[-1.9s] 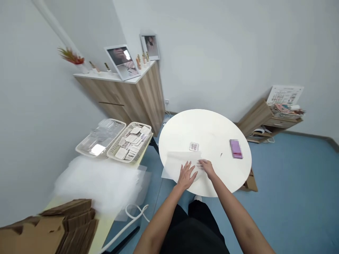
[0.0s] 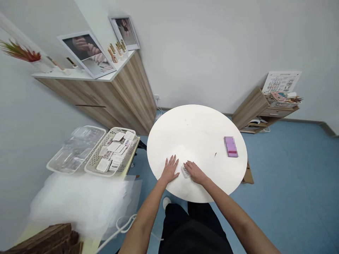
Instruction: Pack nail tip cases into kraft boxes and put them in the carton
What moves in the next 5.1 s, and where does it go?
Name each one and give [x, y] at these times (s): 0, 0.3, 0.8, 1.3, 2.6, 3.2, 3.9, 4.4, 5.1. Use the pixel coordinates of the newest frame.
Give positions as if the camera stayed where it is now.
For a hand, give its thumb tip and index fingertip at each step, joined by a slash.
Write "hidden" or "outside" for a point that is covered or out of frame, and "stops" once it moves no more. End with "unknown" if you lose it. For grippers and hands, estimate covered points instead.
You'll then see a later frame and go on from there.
clear case of nail tips: [186, 171] [183, 174] [186, 174] [184, 175] [183, 177] [181, 168] hidden hidden hidden
left hand: [179, 172]/[180, 159] [182, 184]/[177, 170] [185, 191]/[188, 188] [176, 177]/[178, 177] [180, 181]/[182, 176] [177, 168]/[177, 165] [182, 181]/[187, 170] [173, 179]/[175, 168] [177, 175]/[179, 174]
right hand: [191, 173]/[183, 165] [189, 175]/[179, 169] [197, 190]/[194, 182] [191, 171]/[192, 175] [189, 178]/[185, 175] [186, 167]/[184, 163] [195, 172]/[196, 172] [183, 178]/[178, 170] [184, 182]/[177, 172]

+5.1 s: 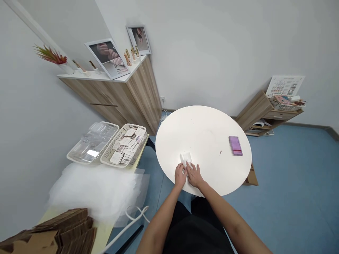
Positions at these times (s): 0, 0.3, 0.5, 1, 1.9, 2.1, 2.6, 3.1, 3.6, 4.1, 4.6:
white foam wrapping sheet: [186, 160] [186, 161] [186, 161] [185, 159] [184, 155] [184, 151] [184, 150] [188, 148] stops
kraft mailer box: [31, 244] [31, 244] [31, 244] [31, 244] [31, 244] [31, 244] [31, 244] [31, 244] outside outside hidden
left hand: [185, 169]/[186, 169] [189, 175]/[190, 163] [186, 175]/[190, 164] [185, 169]/[189, 160] [181, 155]/[181, 149] [183, 161]/[184, 153] [164, 167]/[168, 162] [82, 245]/[87, 240] outside outside outside
right hand: [190, 176]/[184, 167] [193, 176]/[188, 164] [194, 175]/[187, 167] [190, 166]/[186, 163] [187, 160]/[183, 155] [188, 154]/[185, 150] [182, 151]/[181, 146] [111, 202]/[105, 200] outside outside outside

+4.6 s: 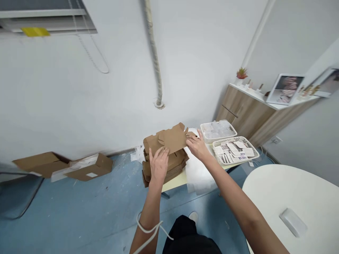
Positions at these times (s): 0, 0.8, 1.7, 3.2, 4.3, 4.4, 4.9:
kraft mailer box: [173, 140] outside outside outside outside outside outside
left hand: [166, 155]/[171, 150] [302, 209]/[320, 211] outside outside outside outside outside
right hand: [191, 142]/[185, 145] outside outside outside outside outside outside

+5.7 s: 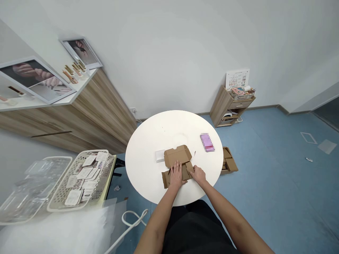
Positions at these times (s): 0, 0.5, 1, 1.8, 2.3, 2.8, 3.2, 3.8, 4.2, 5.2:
white foam wrapping sheet: [159, 155] [159, 155] [159, 155] [159, 155] [159, 155] [159, 155] [161, 157] [162, 162] [174, 161] [183, 164]
kraft mailer box: [179, 165] [179, 164] [180, 164] [181, 166] [181, 165] [180, 159] stops
left hand: [186, 181]/[181, 161] [186, 181]/[182, 162] [183, 182]/[181, 165] [172, 176]/[173, 175] [172, 174]/[171, 174] [163, 163]/[162, 155] [161, 158]/[159, 152] [161, 167]/[159, 164] [174, 163]/[170, 156] [166, 156]/[161, 152]
right hand: [190, 171]/[193, 170] [192, 170]/[193, 169] [186, 182]/[179, 164] [187, 182]/[180, 164] [187, 183]/[179, 164] [187, 176]/[180, 157] unknown

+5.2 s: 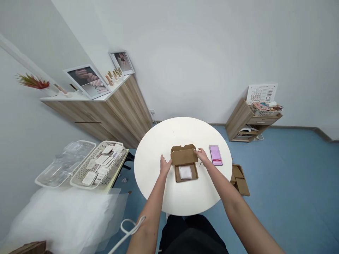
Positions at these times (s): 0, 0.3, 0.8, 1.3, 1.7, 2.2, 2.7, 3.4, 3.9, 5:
kraft mailer box: [185, 164] [185, 166] [186, 174] [186, 177] [185, 172] [183, 171] [183, 173] [183, 175] [189, 179] [259, 187]
left hand: [171, 160]/[167, 155] [173, 158]/[173, 154] [174, 184]/[177, 172] [178, 189]/[177, 176] [173, 170]/[174, 167] [172, 165]/[173, 166] [172, 170]/[174, 169] [171, 181]/[174, 171] [179, 178]/[184, 172] [249, 192]/[251, 187]
right hand: [195, 151]/[197, 149] [193, 155]/[192, 152] [201, 183]/[195, 170] [196, 188]/[197, 173] [196, 167]/[193, 165] unknown

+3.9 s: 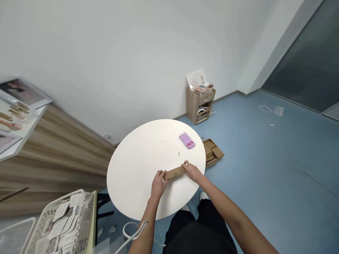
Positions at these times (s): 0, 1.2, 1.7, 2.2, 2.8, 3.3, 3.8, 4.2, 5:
kraft mailer box: [174, 173] [226, 145] [219, 144] [219, 144] [219, 144] hidden hidden hidden hidden
left hand: [166, 178]/[168, 170] [222, 153]/[222, 148] unknown
right hand: [186, 171]/[181, 166] [229, 148]/[230, 150] [220, 151]/[221, 153] unknown

